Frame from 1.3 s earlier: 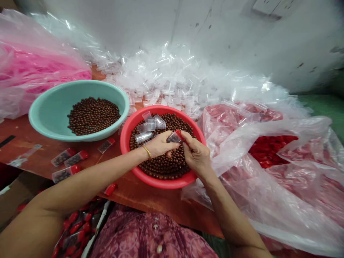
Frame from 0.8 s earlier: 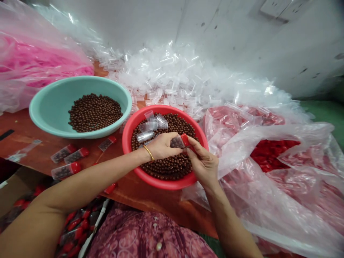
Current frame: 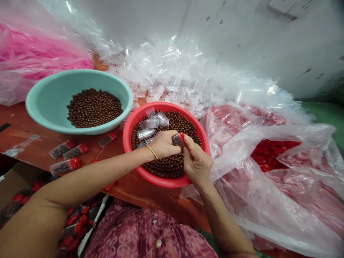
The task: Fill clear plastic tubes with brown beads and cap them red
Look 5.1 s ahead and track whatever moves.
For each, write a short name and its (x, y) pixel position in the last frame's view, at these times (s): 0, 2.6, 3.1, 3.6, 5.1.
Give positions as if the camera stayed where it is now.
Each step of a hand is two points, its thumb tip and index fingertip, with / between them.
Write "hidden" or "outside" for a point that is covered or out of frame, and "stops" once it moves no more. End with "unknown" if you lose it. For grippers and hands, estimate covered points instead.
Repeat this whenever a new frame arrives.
bunch of red caps: hidden (287, 145) (176, 122) (184, 128) (177, 132)
clear plastic tube: hidden (169, 139) (173, 138) (177, 136) (178, 137)
left hand: (178, 148)/(175, 145) (171, 143)/(166, 140) (167, 148)/(166, 145) (179, 143)/(177, 136) (184, 144)/(181, 139)
right hand: (186, 149)/(184, 134) (270, 142)/(273, 134) (180, 125)/(176, 118) (183, 125)/(179, 122) (188, 135)/(185, 138)

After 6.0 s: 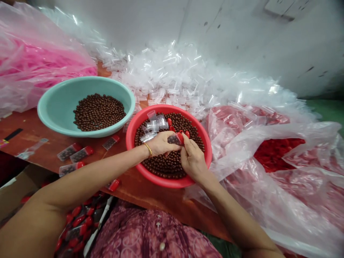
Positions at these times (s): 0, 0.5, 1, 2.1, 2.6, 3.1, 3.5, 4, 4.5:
clear plastic tube: (174, 140) (174, 141) (177, 144) (179, 143) (180, 144) (179, 144) (182, 155) (175, 147) hidden
red cap: (180, 138) (179, 139) (182, 141) (184, 139) (185, 139) (184, 142) (190, 154) (182, 147) hidden
left hand: (183, 148)/(177, 142) (175, 150)/(174, 146) (177, 153)/(174, 152) (177, 155)/(180, 150) (179, 156)/(180, 152) (179, 154)/(177, 151) (180, 161)/(180, 155) (172, 150)/(169, 145) (73, 170)/(80, 160)
right hand: (184, 147)/(179, 130) (182, 147)/(176, 134) (182, 150)/(175, 139) (187, 147)/(183, 134) (189, 147)/(184, 134) (185, 157)/(182, 137) (196, 133)/(182, 130) (191, 123)/(172, 128) (175, 144)/(177, 144)

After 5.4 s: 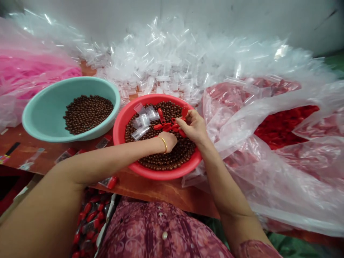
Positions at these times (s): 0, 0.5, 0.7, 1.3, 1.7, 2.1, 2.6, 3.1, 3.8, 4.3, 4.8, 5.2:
clear plastic tube: (162, 137) (171, 133) (167, 135) (165, 133) (166, 133) (164, 133) (163, 134) (166, 138) (141, 142) hidden hidden hidden
red cap: (185, 112) (193, 106) (193, 107) (176, 122) (170, 125) (171, 125) (167, 129) (169, 136) (150, 140) hidden hidden hidden
clear plastic tube: (138, 147) (138, 147) (138, 147) (138, 147) (138, 147) (138, 147) (138, 147) (138, 147) (138, 147) (138, 147) (152, 149) (162, 140)
left hand: (170, 145)/(170, 147) (174, 141)/(178, 133) (173, 144)/(173, 136) (165, 141)/(169, 137) (164, 142)/(168, 136) (168, 145)/(168, 137) (164, 143)/(164, 137) (165, 149)/(163, 146) (145, 149)/(141, 147) unknown
right hand: (176, 119)/(182, 117) (194, 108)/(186, 115) (185, 113)/(181, 115) (180, 120)/(182, 119) (172, 132)/(170, 128) (178, 131)/(170, 121) (175, 136)/(164, 122) (174, 136)/(167, 132) (177, 113)/(169, 117) (176, 132)/(179, 130) (179, 126)/(178, 123) (181, 124)/(178, 121)

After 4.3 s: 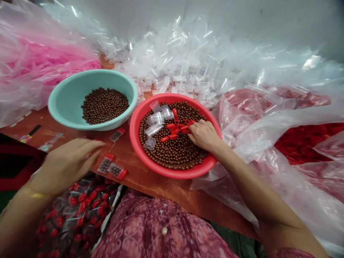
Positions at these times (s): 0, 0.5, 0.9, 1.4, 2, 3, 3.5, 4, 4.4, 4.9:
clear plastic tube: (150, 143) (162, 147) (174, 139) (190, 127) (187, 129) (183, 128) (182, 131) (183, 130) (182, 136) (186, 143)
red cap: hidden (187, 124) (191, 121) (206, 112) (204, 122) (190, 124) (188, 128) (187, 126) (185, 135) (192, 142)
right hand: (189, 133)/(191, 132) (194, 127)/(192, 124) (196, 125)/(193, 122) (204, 118)/(202, 116) (196, 131)/(193, 122) (196, 126)/(189, 121) (192, 136)/(188, 118) (193, 137)/(186, 119) (193, 145)/(186, 128) (200, 113)/(182, 107)

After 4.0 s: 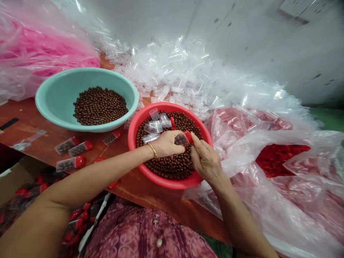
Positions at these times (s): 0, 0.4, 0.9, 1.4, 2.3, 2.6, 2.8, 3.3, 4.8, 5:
clear plastic tube: (182, 140) (180, 146) (183, 152) (186, 156) hidden hidden hidden hidden hidden hidden
red cap: (189, 138) (187, 145) (191, 152) (193, 155) hidden hidden hidden hidden hidden hidden
clear plastic tube: hidden hidden hidden hidden (155, 127) (155, 127) (155, 127) (158, 126) (182, 140) (182, 139)
red cap: hidden hidden hidden hidden hidden hidden (189, 138) (186, 135) (206, 124) (216, 129)
left hand: (181, 150)/(183, 144) (179, 155)/(179, 151) (182, 161)/(180, 158) (181, 165)/(182, 162) unknown
right hand: (192, 148)/(189, 130) (192, 156)/(189, 139) (201, 126)/(182, 117) (198, 127)/(172, 122) (188, 144)/(182, 143) (182, 143)/(181, 144) (187, 137)/(184, 136) (188, 139)/(188, 142) (201, 127)/(198, 131) (208, 126)/(202, 129)

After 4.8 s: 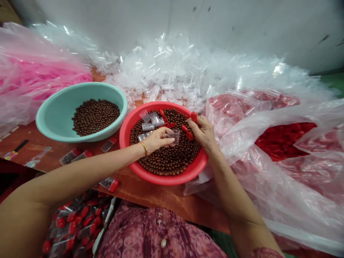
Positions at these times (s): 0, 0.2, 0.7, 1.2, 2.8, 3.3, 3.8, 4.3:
red cap: (194, 117) (202, 120) (177, 129) (169, 137) hidden hidden hidden hidden
clear plastic tube: (143, 137) (143, 137) (143, 137) (143, 137) hidden (140, 138) (157, 145) (176, 138)
red cap: hidden hidden hidden hidden hidden hidden (185, 128) (183, 120)
left hand: (178, 141)/(174, 135) (176, 140)/(175, 133) (176, 139)/(175, 138) (172, 149)/(172, 143) unknown
right hand: (189, 121)/(188, 125) (192, 119)/(190, 122) (179, 132)/(175, 125) (173, 150)/(165, 135) (143, 150)/(151, 146) (162, 137)/(163, 137) (183, 128)/(190, 127) (184, 124)/(184, 122)

